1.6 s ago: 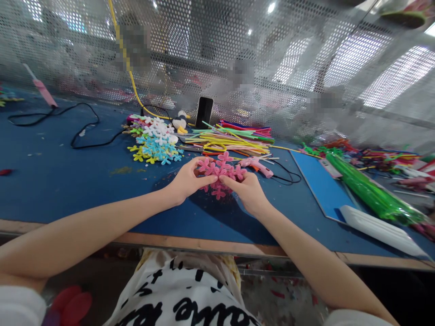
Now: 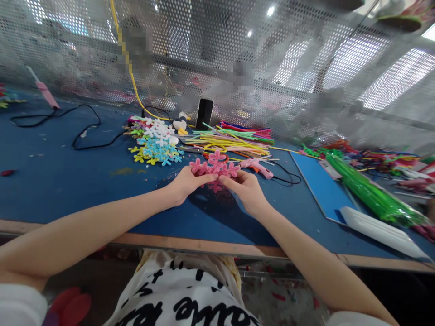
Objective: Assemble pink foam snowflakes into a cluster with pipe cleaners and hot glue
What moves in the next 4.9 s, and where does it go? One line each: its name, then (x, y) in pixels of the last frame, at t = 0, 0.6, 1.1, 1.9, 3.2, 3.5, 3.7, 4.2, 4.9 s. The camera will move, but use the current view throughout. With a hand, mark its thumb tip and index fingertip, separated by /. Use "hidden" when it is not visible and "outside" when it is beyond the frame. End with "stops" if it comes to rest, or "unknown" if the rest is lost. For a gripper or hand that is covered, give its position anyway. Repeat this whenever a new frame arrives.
left hand: (222, 180)/(215, 176) (220, 173)/(214, 173) (221, 178)/(214, 178) (218, 176)/(213, 177) (220, 180)/(213, 182) (219, 181)/(213, 184) (220, 181)/(213, 185) (222, 179)/(215, 179) (203, 160)/(212, 169)

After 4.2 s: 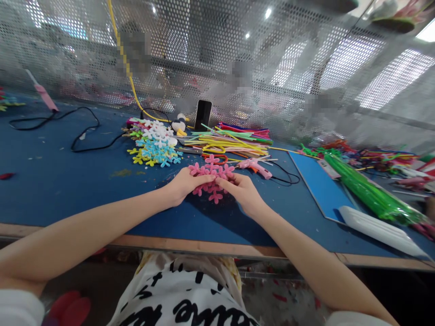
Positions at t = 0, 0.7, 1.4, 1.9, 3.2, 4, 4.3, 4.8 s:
pink pipe-cleaner snowflake: (212, 177) (211, 177) (206, 170) (208, 171) (206, 172) (208, 174) (208, 174) (204, 169)
left hand: (221, 179)/(214, 180) (201, 161)/(210, 170) (216, 173)/(208, 167) (210, 169)/(209, 167) (209, 170)/(208, 168) (215, 172)/(212, 171) (215, 173)/(211, 173) (207, 168)/(206, 165)
right hand: (216, 180)/(220, 185) (224, 180)/(217, 178) (229, 176)/(224, 169) (213, 186)/(213, 183) (222, 177)/(220, 175) (223, 175)/(220, 178) (234, 169)/(233, 172) (230, 173)/(226, 173)

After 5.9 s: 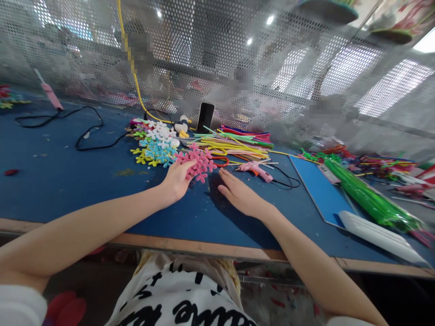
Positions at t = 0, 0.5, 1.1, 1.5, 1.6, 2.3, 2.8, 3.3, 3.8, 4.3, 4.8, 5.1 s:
right hand: (218, 188)/(217, 175) (213, 199)/(212, 178) (213, 193)/(211, 176) (207, 196)/(202, 177) (208, 192)/(203, 176) (203, 198)/(198, 180) (207, 196)/(208, 178) (198, 195)/(193, 178) (208, 192)/(203, 177) (194, 197)/(188, 179) (215, 204)/(209, 185) (241, 150)/(231, 162)

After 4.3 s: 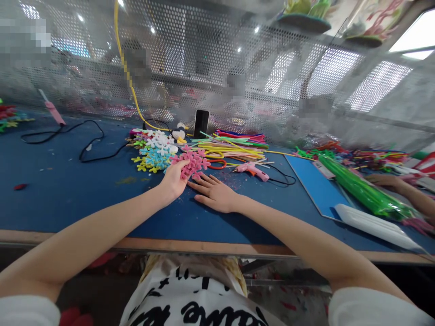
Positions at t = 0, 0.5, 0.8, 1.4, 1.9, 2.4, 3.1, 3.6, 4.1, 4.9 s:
pink pipe-cleaner snowflake: (191, 163) (191, 162) (191, 162) (202, 169) (210, 169) (210, 171) (213, 171) (212, 171) (208, 171) (213, 176)
left hand: (190, 161)/(188, 159) (190, 159)/(187, 157) (189, 160)/(187, 158) (205, 167)/(204, 163) (212, 172)/(210, 171) (212, 173)/(206, 177) (209, 172)/(205, 179) (208, 172)/(202, 180) (208, 173)/(205, 174) (212, 177)/(207, 182)
right hand: (195, 199)/(188, 183) (215, 205)/(208, 187) (235, 152)/(228, 164) (215, 169)/(219, 181) (215, 172)/(222, 181) (215, 173)/(222, 178) (215, 172)/(222, 177) (214, 173)/(219, 177) (216, 169)/(218, 168) (215, 172)/(216, 177)

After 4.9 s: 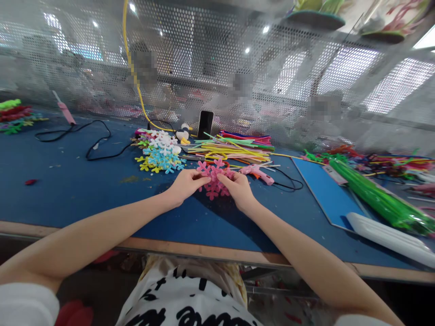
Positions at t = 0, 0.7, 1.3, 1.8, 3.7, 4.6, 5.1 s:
left hand: (213, 179)/(208, 183) (213, 177)/(207, 179) (208, 168)/(205, 174) (215, 177)/(208, 182) (208, 167)/(204, 171) (215, 180)/(208, 171) (217, 181)/(208, 171)

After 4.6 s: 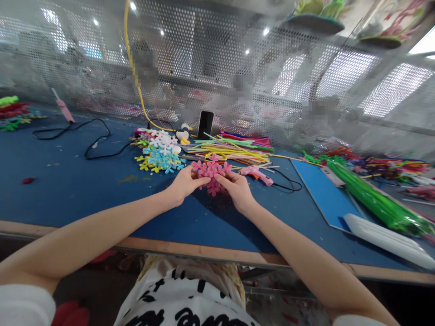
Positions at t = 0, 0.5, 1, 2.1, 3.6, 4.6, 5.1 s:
right hand: (215, 175)/(218, 181) (216, 175)/(217, 175) (214, 175)/(217, 180) (213, 178)/(216, 184) (214, 175)/(213, 177) (213, 177)/(217, 183) (213, 178)/(214, 170)

